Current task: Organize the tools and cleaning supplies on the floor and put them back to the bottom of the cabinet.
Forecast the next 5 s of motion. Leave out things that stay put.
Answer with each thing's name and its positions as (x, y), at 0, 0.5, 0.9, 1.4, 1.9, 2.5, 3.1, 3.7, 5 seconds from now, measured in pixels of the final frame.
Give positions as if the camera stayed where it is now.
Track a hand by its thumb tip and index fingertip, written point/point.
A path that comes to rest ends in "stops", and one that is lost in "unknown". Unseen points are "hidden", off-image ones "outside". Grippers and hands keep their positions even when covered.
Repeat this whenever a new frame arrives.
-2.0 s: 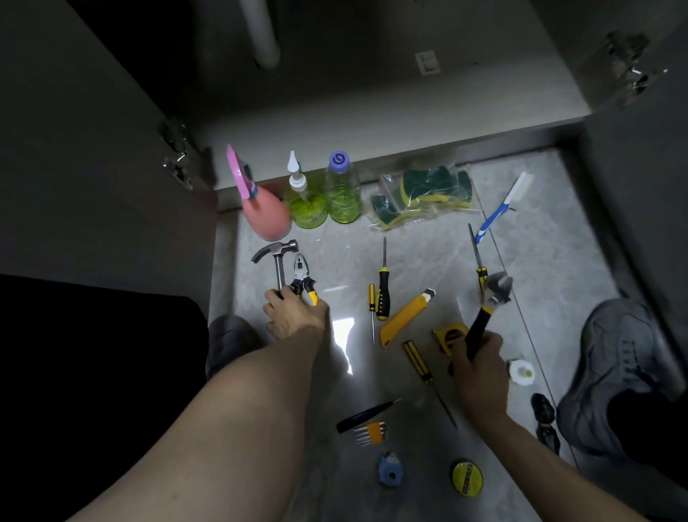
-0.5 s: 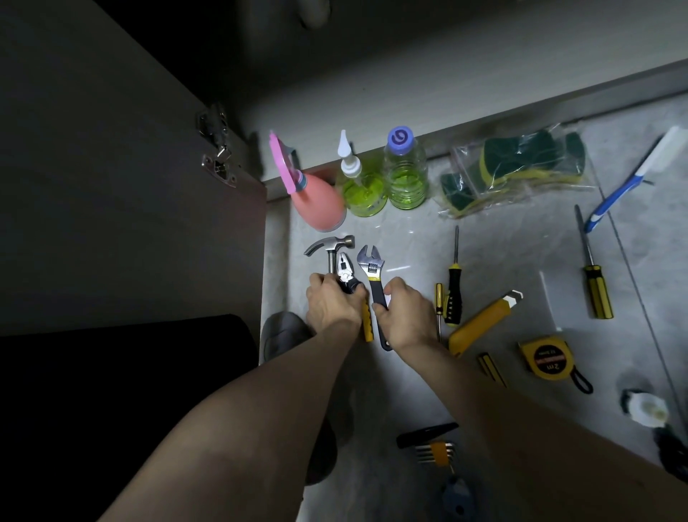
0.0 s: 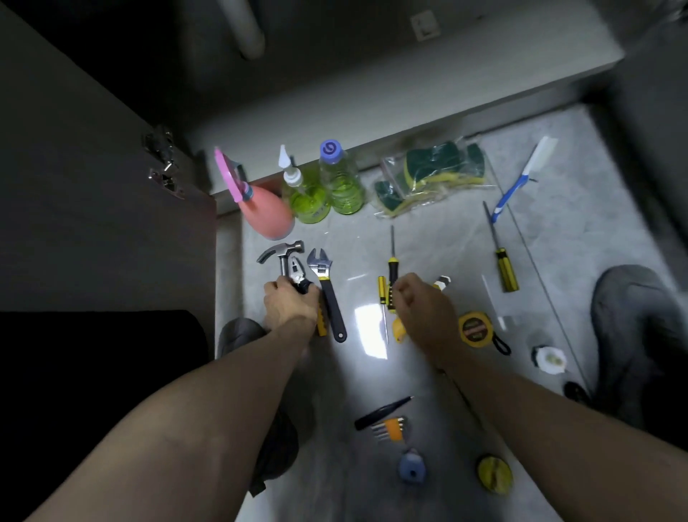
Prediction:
yellow utility knife: (404, 323) (431, 318) (438, 310) (437, 282) (353, 296) (350, 294) stops
small yellow screwdriver: (383, 301) (383, 301) (383, 301) (383, 301) (383, 301) (384, 299) (388, 243) (387, 301) (345, 265)
black-handled screwdriver: (393, 267) (393, 267) (393, 267) (393, 267) (393, 267) (421, 269) (438, 271) (429, 285) (362, 288)
yellow tape measure: (475, 329) (481, 338) (488, 335) stops
left hand: (312, 283)/(292, 285) (399, 321)/(394, 308) (424, 330)/(414, 309) (434, 302)/(416, 303) (361, 300)/(345, 310) (377, 278)/(365, 275) (390, 247)/(387, 242) (381, 295)/(375, 288) (346, 270)/(343, 271)
right hand: (397, 291)/(399, 294) (475, 352)/(488, 325) (454, 389)/(460, 382) (479, 337)/(494, 360) (393, 294)/(413, 291) (415, 296)/(425, 292) (436, 301)/(448, 300) (427, 314)/(442, 315) (363, 309)/(378, 304)

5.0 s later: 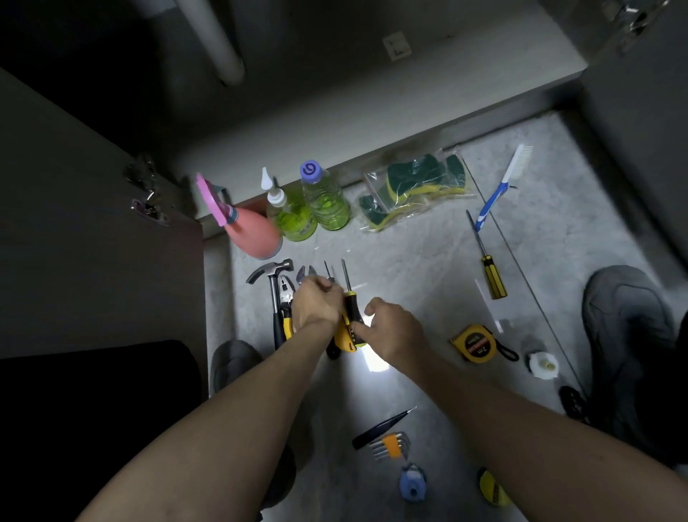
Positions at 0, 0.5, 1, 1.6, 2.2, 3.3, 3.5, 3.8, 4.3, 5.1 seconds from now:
small yellow screwdriver: (331, 282) (395, 301) (392, 295) (392, 295) (392, 295) (392, 295) (392, 295) (392, 295) (392, 301) (397, 305)
yellow and black striped screwdriver: (487, 259) (485, 260) (430, 274) (369, 306) stops
yellow and black striped screwdriver: (450, 392) (450, 392) (450, 392) (450, 392) (450, 392) (398, 257) (384, 280) (378, 300) (379, 313) (379, 313)
black tester pen: (382, 428) (382, 428) (382, 428) (382, 428) (385, 427) hidden hidden (333, 341) (352, 338) (403, 279)
left hand: (334, 286)/(331, 287) (388, 291)/(384, 290) (386, 277)/(387, 285) (322, 323)/(322, 330) (383, 412)/(372, 413) (327, 353)/(329, 350) (329, 358)/(327, 360) (339, 349)/(337, 349) (353, 329)/(349, 335) (398, 273)/(394, 279)
right hand: (353, 323)/(369, 317) (486, 281)/(492, 274) (424, 298)/(432, 293) (372, 332)/(377, 320) (423, 337)/(433, 348) (404, 249)/(418, 254) (381, 289)/(390, 283) (380, 315)/(388, 312) (403, 311)/(411, 321) (407, 309)/(418, 312)

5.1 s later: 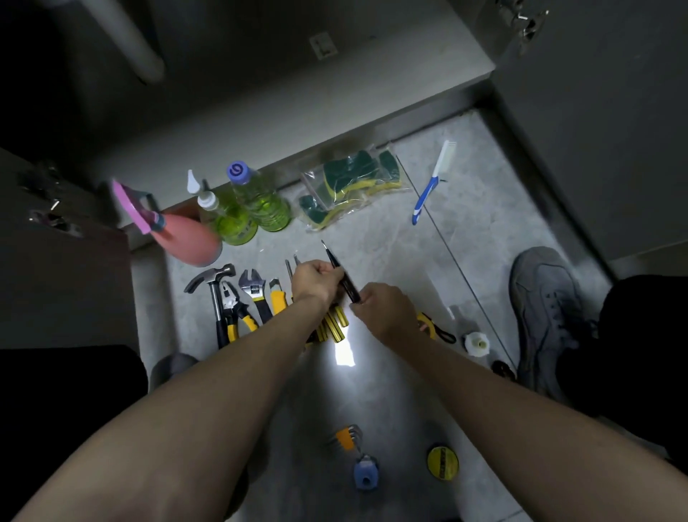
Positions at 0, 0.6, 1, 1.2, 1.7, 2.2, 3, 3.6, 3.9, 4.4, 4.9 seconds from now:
black tester pen: (343, 276) (376, 293) (376, 297) stops
yellow tape measure: (425, 326) (413, 332) (415, 326) (412, 302) (330, 258) stops
hex key set in orange holder: (346, 438) (346, 438) (346, 438) (346, 438) (346, 438) (346, 438) (352, 420) (318, 326) (291, 322) (313, 315) (366, 265)
yellow-labelled electrical tape roll: (442, 463) (442, 463) (442, 463) (442, 463) (442, 463) (442, 463) (435, 465) (370, 314) (351, 294) stops
blue tape spool: (365, 474) (365, 474) (365, 474) (365, 474) (365, 474) (365, 474) (365, 474) (365, 474) (365, 474) (365, 474) (409, 339)
left hand: (340, 270)/(336, 276) (374, 285)/(368, 288) (374, 289)/(371, 294) (361, 276)/(360, 285) (302, 335)/(302, 344) (344, 379)/(336, 379) (349, 435)/(349, 404) (318, 329)/(317, 324) (294, 321)/(290, 320) (308, 314)/(310, 312) (373, 274)/(366, 262)
right hand: (352, 305)/(363, 307) (408, 349)/(419, 313) (404, 340)/(422, 313) (398, 315)/(422, 293) (322, 272)/(339, 244) (336, 287)/(349, 268) (440, 476)/(431, 436) (371, 332)/(369, 302) (360, 309)/(348, 280) (370, 507)/(350, 449) (399, 345)/(413, 338)

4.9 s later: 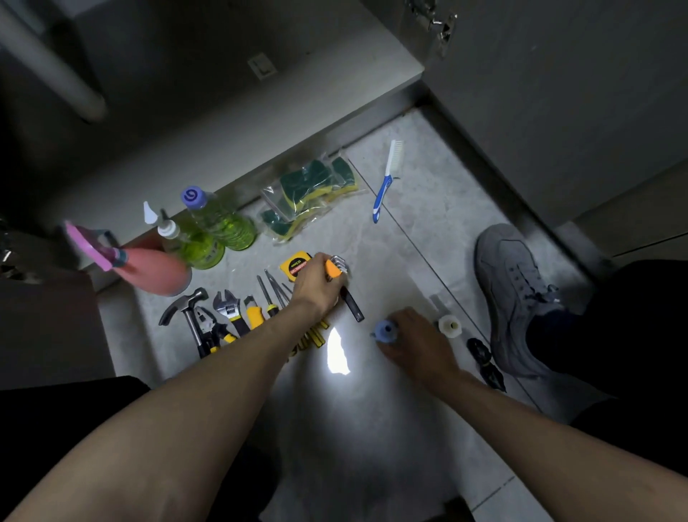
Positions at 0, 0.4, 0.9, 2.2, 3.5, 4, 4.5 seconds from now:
hex key set in orange holder: (334, 268) (355, 258) (352, 257) stops
blue tape spool: (386, 332) (380, 299) (409, 274) stops
white tape spool: (449, 326) (449, 326) (449, 326) (396, 252) stops
black bundled strap: (486, 364) (486, 364) (486, 364) (438, 293) (437, 206) (420, 202) (416, 208)
blue and white brush: (387, 181) (387, 181) (387, 181) (387, 181) (390, 179) (375, 170) (367, 173)
left hand: (341, 275)/(334, 265) (355, 262)/(354, 245) (351, 260)/(350, 246) (405, 262)/(401, 238) (391, 199)/(381, 197) (387, 178)/(384, 192) (301, 228)/(306, 237)
right hand: (376, 338)/(389, 330) (377, 304)/(383, 298) (391, 310)/(392, 288) (431, 307)/(435, 309) (435, 218)/(441, 214) (422, 213)/(421, 211) (362, 188)/(354, 183)

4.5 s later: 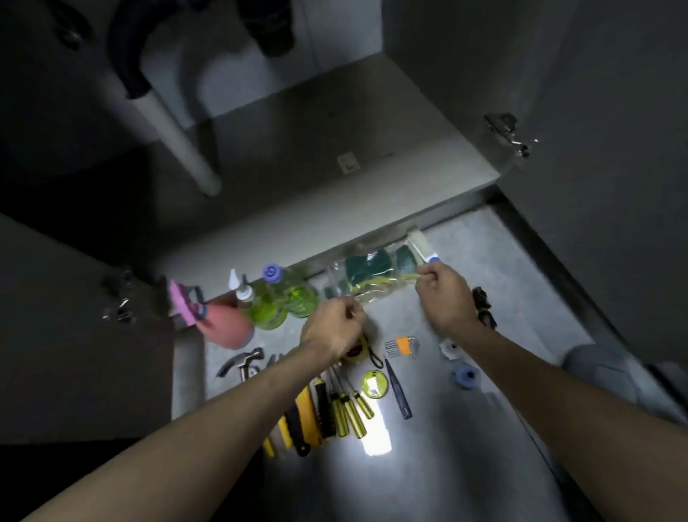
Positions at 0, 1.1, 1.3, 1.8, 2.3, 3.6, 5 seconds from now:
pink spray bottle: (219, 322) (209, 322) (195, 322) (173, 244) (289, 201) (403, 94) (410, 89)
pump bottle of green soap: (261, 308) (251, 309) (244, 316) (243, 217) (348, 203) (435, 130) (433, 128)
left hand: (358, 314)/(362, 324) (181, 300)/(176, 306) (159, 281)/(157, 280) (120, 199)/(117, 206) (276, 166)/(267, 170) (416, 109)/(399, 86) (297, 255)/(282, 248)
right hand: (424, 283)/(417, 276) (230, 285)/(233, 274) (217, 278)/(222, 263) (229, 161)/(235, 149) (338, 161)/(347, 151) (414, 144)/(456, 123) (342, 280)/(333, 262)

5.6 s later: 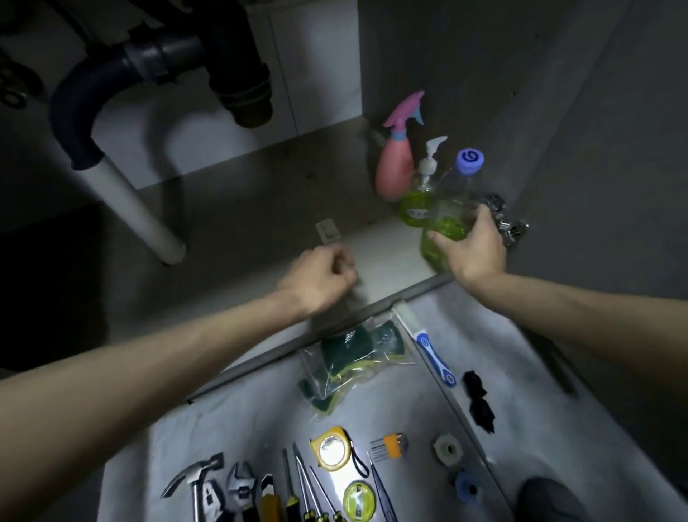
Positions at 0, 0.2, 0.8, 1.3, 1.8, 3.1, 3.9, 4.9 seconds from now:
bagged green and yellow sponge: (346, 352) (346, 352) (354, 352) (340, 360) (349, 268) (333, 191) (374, 204) (360, 213)
bagged green and yellow sponge: (387, 340) (387, 340) (387, 340) (379, 347) (391, 345) (393, 244) (396, 243) (398, 250)
left hand: (351, 272)/(352, 270) (352, 332)/(352, 320) (344, 377)/(351, 346) (330, 373)/(336, 353) (340, 282)/(344, 272) (338, 185)/(334, 189) (374, 207)/(369, 204) (244, 423)/(240, 429)
right hand: (427, 233)/(459, 212) (442, 239)/(469, 225) (409, 330)/(404, 316) (398, 368)/(384, 335) (405, 361)/(404, 339) (390, 267)/(393, 247) (394, 269)/(396, 245) (336, 404)/(321, 381)

